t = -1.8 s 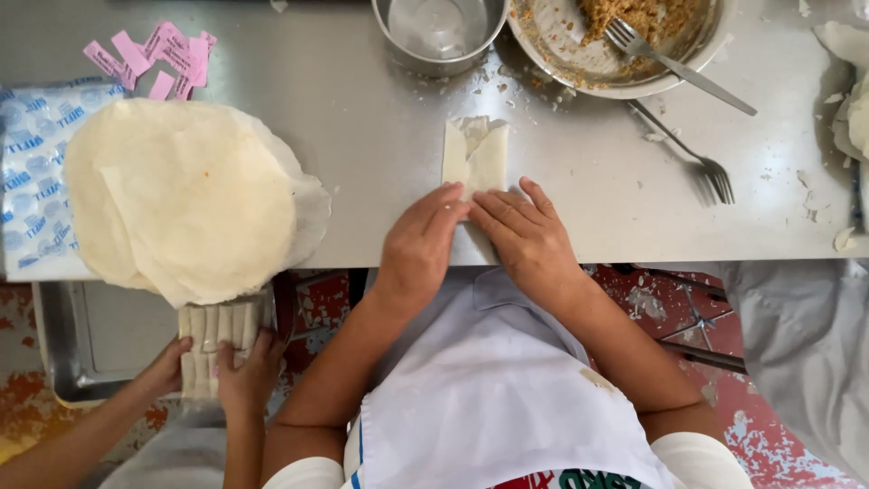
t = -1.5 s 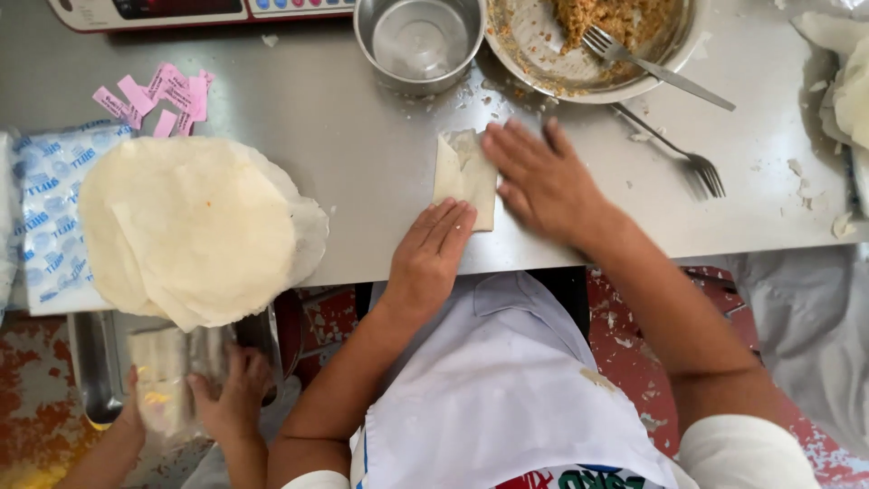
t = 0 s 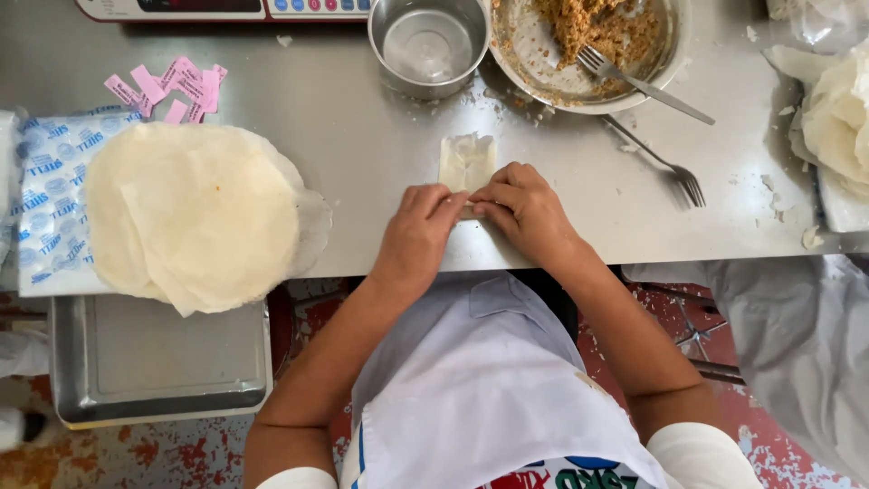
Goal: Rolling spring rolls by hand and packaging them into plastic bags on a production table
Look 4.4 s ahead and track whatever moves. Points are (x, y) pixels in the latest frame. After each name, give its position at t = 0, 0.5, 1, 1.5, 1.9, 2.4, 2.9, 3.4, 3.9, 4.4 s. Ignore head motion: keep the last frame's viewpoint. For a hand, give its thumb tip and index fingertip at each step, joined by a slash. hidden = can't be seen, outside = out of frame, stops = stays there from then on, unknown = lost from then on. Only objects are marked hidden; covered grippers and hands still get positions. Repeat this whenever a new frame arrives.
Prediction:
spring roll: (467, 179) (467, 173) (468, 167) (470, 152) (483, 139) (431, 131) (334, 93) stops
spring roll wrapper: hidden hidden hidden hidden hidden hidden hidden (212, 206) (327, 217) (452, 205)
left hand: (458, 210)/(461, 202) (452, 198)/(455, 194) (448, 170)/(456, 159) (448, 142)/(453, 144) (460, 141)/(462, 146) (432, 143)/(429, 114) (238, 192)/(200, 173) (174, 180)/(168, 175) (265, 240)/(253, 233) (265, 176)/(276, 172)
right hand: (473, 207)/(477, 201) (470, 203)/(471, 188) (485, 177)/(478, 172) (490, 145)/(494, 143) (489, 145)/(488, 131) (492, 154)/(498, 112) (491, 157)/(491, 128) (319, 181)/(303, 154) (383, 203)/(393, 180) (481, 113)/(486, 114)

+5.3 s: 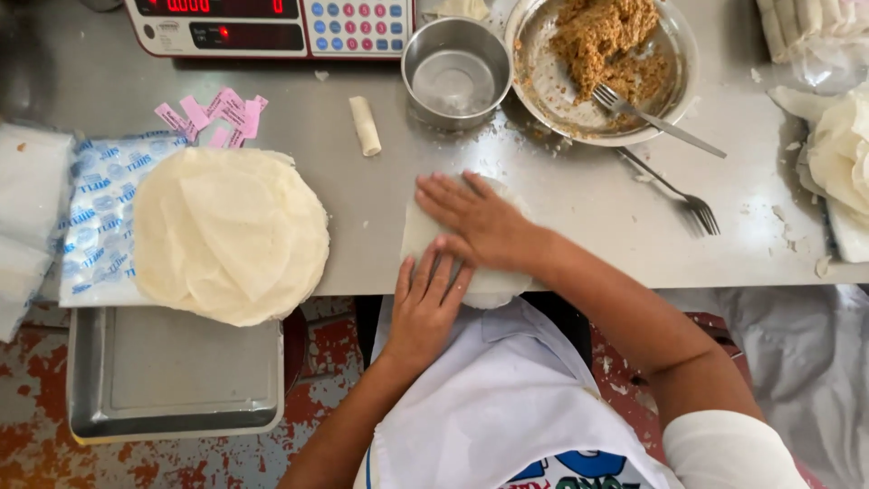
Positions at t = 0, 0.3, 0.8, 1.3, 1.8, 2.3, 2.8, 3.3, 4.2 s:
spring roll wrapper: (464, 247) (470, 237) (470, 237) (470, 237) (470, 237) (470, 237) (472, 237) (474, 221) (467, 220)
metal fork: (653, 120) (653, 120) (653, 53) (620, 128) (528, 249) (528, 254) (607, 150) (666, 118) (666, 118)
left hand: (466, 288)/(471, 262) (472, 293)/(470, 261) (481, 300)/(477, 250) (490, 292)/(479, 249) (490, 295)/(435, 241) (485, 298)/(471, 239) (487, 290)/(499, 259) (454, 236)/(457, 236) (441, 235)/(441, 237)
right hand: (431, 247)/(414, 198) (584, 145)/(619, 158) (662, 52)/(667, 76) (630, 145)/(613, 133) (559, 257)/(535, 254) (556, 258)/(532, 255) (629, 159)/(615, 159) (577, 151)/(560, 152) (502, 240)/(497, 235)

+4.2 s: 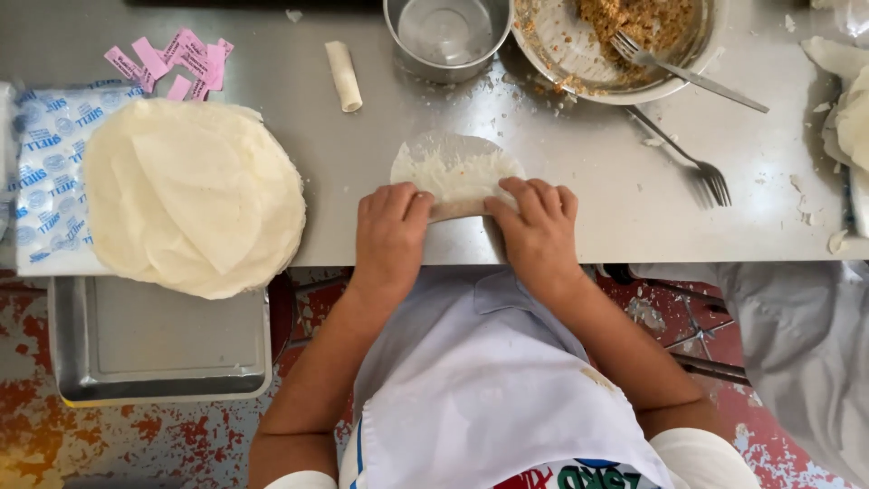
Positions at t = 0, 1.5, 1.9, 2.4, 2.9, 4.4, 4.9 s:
spring roll wrapper: (456, 183) (451, 169) (448, 170) (451, 171) (449, 160) (418, 142) (318, 71)
left hand: (426, 200)/(427, 202) (445, 196)/(450, 195) (437, 182)/(438, 173) (439, 175)/(445, 178) (429, 164)/(438, 160) (426, 146)/(427, 115) (331, 105)/(315, 75)
right hand: (492, 206)/(488, 202) (464, 188)/(467, 182) (460, 190)/(462, 180) (459, 176)/(458, 167) (461, 167)/(460, 155) (406, 202)/(415, 117) (407, 218)/(416, 160)

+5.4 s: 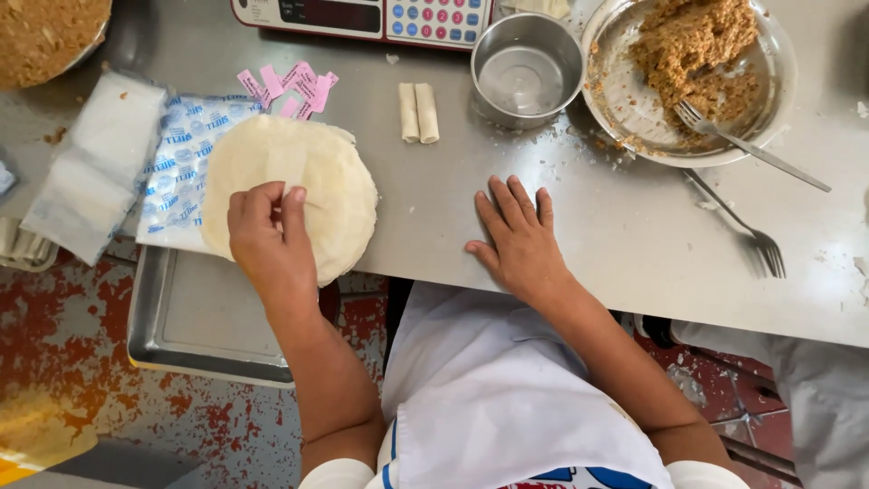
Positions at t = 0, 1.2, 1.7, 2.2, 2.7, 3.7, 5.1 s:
spring roll wrapper: (296, 197) (515, 219) (524, 222) stops
metal fork: (744, 145) (744, 145) (750, 140) (745, 145) (748, 128) (724, 129) (677, 153)
left hand: (298, 187)/(292, 194) (516, 270)/(511, 249) (589, 152)/(577, 118) (610, 141)/(625, 138) (549, 165)/(563, 160) (606, 173)/(602, 169) (517, 280)/(505, 228)
right hand: (465, 244)/(479, 197) (562, 203)/(572, 193) (744, 141)/(764, 121) (760, 168)/(751, 160) (769, 165)/(760, 159) (701, 153)/(718, 144) (676, 178)/(661, 147)

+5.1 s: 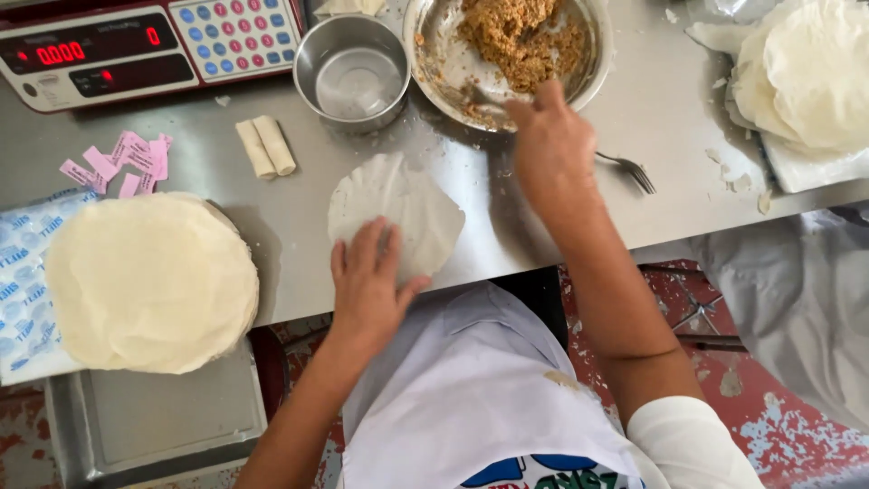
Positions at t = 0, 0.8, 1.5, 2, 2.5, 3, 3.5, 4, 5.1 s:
spring roll wrapper: (395, 217) (392, 210) (388, 205) (401, 240) stops
metal fork: (519, 111) (575, 77) (578, 84) (578, 84) (578, 84) (578, 84) (568, 79) (599, 79) (552, 113)
left hand: (425, 277)/(395, 233) (396, 242)/(406, 256) (356, 210)/(348, 195) (370, 280)/(375, 271) (417, 289)/(413, 268) (422, 291)/(420, 267) (405, 281)/(413, 278) (412, 291)/(411, 256) (415, 290)/(411, 267)
right hand: (532, 133)/(510, 108) (594, 90)/(592, 67) (427, 161)/(421, 155) (452, 258)/(436, 261) (336, 114)/(371, 115) (411, 224)/(401, 171) (574, 97)/(580, 72) (638, 80)/(603, 68) (576, 109)/(556, 102)

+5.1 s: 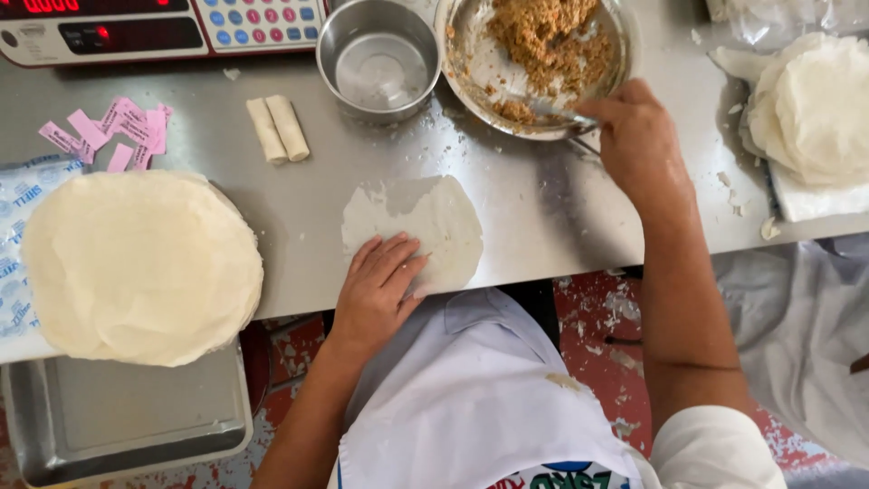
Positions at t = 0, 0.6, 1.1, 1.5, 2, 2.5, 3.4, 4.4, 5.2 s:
spring roll wrapper: (413, 234) (413, 234) (412, 234) (416, 212) (404, 221) (410, 212) (387, 221) (399, 202) (402, 208)
metal fork: (581, 117) (491, 195) (475, 225) (584, 115) stops
left hand: (423, 285)/(422, 262) (408, 277)/(394, 258) (423, 280)/(422, 281) (403, 215)/(395, 216) (422, 256)/(417, 220) (409, 234)/(413, 222) (362, 262)/(346, 252) (430, 247)/(422, 226) (398, 229)/(398, 222)
right hand: (602, 116)/(582, 106) (536, 204)/(502, 187) (529, 225)/(487, 225) (591, 124)/(581, 118) (430, 253)/(427, 234) (453, 232)/(446, 225) (426, 241)/(413, 232) (393, 192)/(365, 167) (418, 223)/(423, 214)

